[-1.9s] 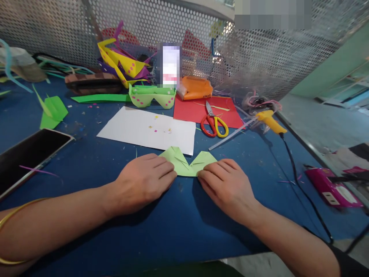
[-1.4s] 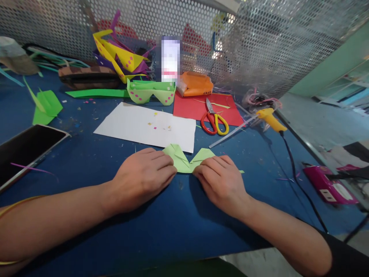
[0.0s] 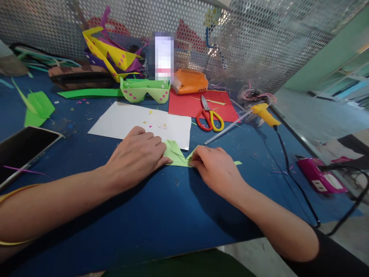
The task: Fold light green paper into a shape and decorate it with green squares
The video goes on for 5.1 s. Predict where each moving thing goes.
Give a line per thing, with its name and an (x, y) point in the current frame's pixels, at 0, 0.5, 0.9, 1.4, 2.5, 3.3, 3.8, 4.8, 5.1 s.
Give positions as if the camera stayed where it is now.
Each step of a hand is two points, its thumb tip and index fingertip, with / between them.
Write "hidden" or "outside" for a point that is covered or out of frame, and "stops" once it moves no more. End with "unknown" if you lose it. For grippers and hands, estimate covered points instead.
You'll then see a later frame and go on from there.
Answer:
light green folded paper: (183, 160) (184, 158) (186, 159) (187, 157) (196, 156) (199, 156) (201, 156) (183, 160) (183, 161)
left hand: (171, 159)/(157, 158) (186, 191)/(184, 169) (185, 194)/(183, 170) (191, 191)/(194, 174) (193, 190)/(204, 169) (201, 191)/(209, 167) (200, 192)/(209, 166) (166, 162)/(165, 167) (160, 161)/(156, 164)
right hand: (195, 161)/(195, 163) (196, 161)/(196, 163) (203, 162)/(200, 160) (204, 161)/(203, 158) (218, 162)/(219, 161) (225, 164)/(225, 161) (211, 188)/(208, 164) (199, 191)/(203, 168) (202, 192)/(203, 168)

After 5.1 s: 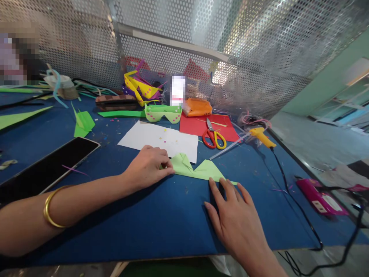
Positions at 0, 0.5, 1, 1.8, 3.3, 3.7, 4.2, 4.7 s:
light green folded paper: (193, 172) (193, 172) (193, 172) (183, 166) (186, 167) (188, 167) stops
left hand: (174, 170)/(170, 173) (171, 168)/(164, 171) (170, 169)/(162, 173) (169, 178)/(167, 180) (163, 172)/(158, 175) (159, 172)/(154, 174) (159, 171)/(151, 174) (161, 191)/(166, 187)
right hand: (209, 201)/(210, 180) (209, 201)/(210, 180) (212, 198)/(212, 180) (183, 177)/(182, 182) (180, 190)/(173, 179) (178, 192)/(168, 178) (176, 194)/(165, 177) (178, 191)/(171, 183)

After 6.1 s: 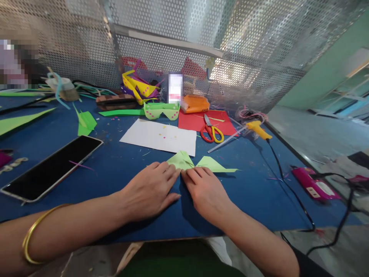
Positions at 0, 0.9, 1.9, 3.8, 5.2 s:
light green folded paper: (189, 164) (193, 163) (196, 166) (195, 167) (185, 149)
left hand: (179, 194)/(178, 176) (174, 187)/(178, 173) (189, 195)/(187, 175) (167, 177)/(158, 174) (186, 145)/(182, 149)
right hand: (189, 185)/(181, 174) (189, 186)/(181, 173) (228, 186)/(218, 171) (228, 187)/(226, 172) (206, 155)/(197, 148)

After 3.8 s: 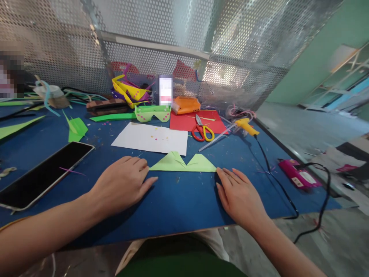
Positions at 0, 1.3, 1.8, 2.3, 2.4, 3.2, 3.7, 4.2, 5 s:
light green folded paper: (186, 166) (176, 150) (175, 153) (176, 153) (175, 152) stops
yellow hot glue gun: (246, 125) (246, 125) (240, 121) (244, 119) (245, 118) (201, 148) (200, 150) (198, 154) (199, 153)
left hand: (158, 177)/(150, 176) (176, 145)/(172, 150) (175, 147)/(172, 152) (176, 147)/(172, 154) (175, 146)/(173, 153) (174, 144)/(174, 150) (169, 143)/(176, 147) stops
right hand: (217, 183)/(216, 169) (196, 154)/(187, 148) (239, 126)/(243, 121) unknown

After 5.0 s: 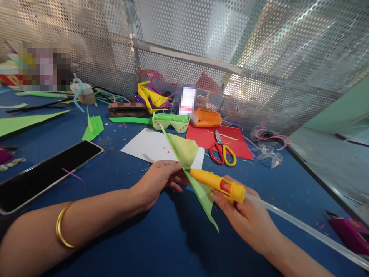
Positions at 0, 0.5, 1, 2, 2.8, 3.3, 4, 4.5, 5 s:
light green folded paper: (189, 172) (189, 174) (189, 174) (189, 174) (190, 175) (190, 174) (190, 170) (191, 172) (198, 180)
yellow hot glue gun: (221, 185) (220, 187) (220, 188) (220, 188) (221, 189) (241, 161) (277, 149) (286, 156) (286, 156)
left hand: (187, 165)/(193, 172) (189, 164)/(193, 172) (188, 164)/(193, 172) (188, 164)/(193, 172) (187, 163)/(191, 173) (188, 160)/(190, 170) (189, 160)/(191, 169) (189, 161)/(193, 170) (195, 167)/(197, 177)
right hand: (214, 192)/(214, 197) (213, 193)/(217, 198) (214, 193)/(218, 200) (215, 193)/(218, 199) (215, 195)/(221, 202) (235, 164)/(225, 171) (270, 150)/(275, 147) (229, 154)/(226, 149) (200, 178)/(198, 175)

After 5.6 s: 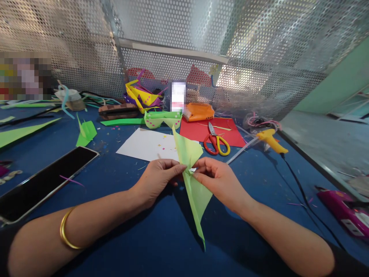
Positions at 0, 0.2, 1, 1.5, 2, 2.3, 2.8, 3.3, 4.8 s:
left hand: (190, 166)/(187, 174) (192, 170)/(188, 176) (189, 167)/(184, 179) (194, 174)/(184, 182) (191, 168)/(186, 181) (191, 168)/(185, 179) (188, 166)/(187, 174) (181, 156)/(180, 165) (193, 179)/(190, 187)
right hand: (192, 175)/(190, 170) (186, 180)/(187, 171) (185, 186)/(185, 173) (185, 186)/(186, 174) (186, 185)/(187, 173) (189, 186)/(190, 174) (189, 191)/(190, 173) (192, 194)/(192, 179) (190, 187)/(193, 172)

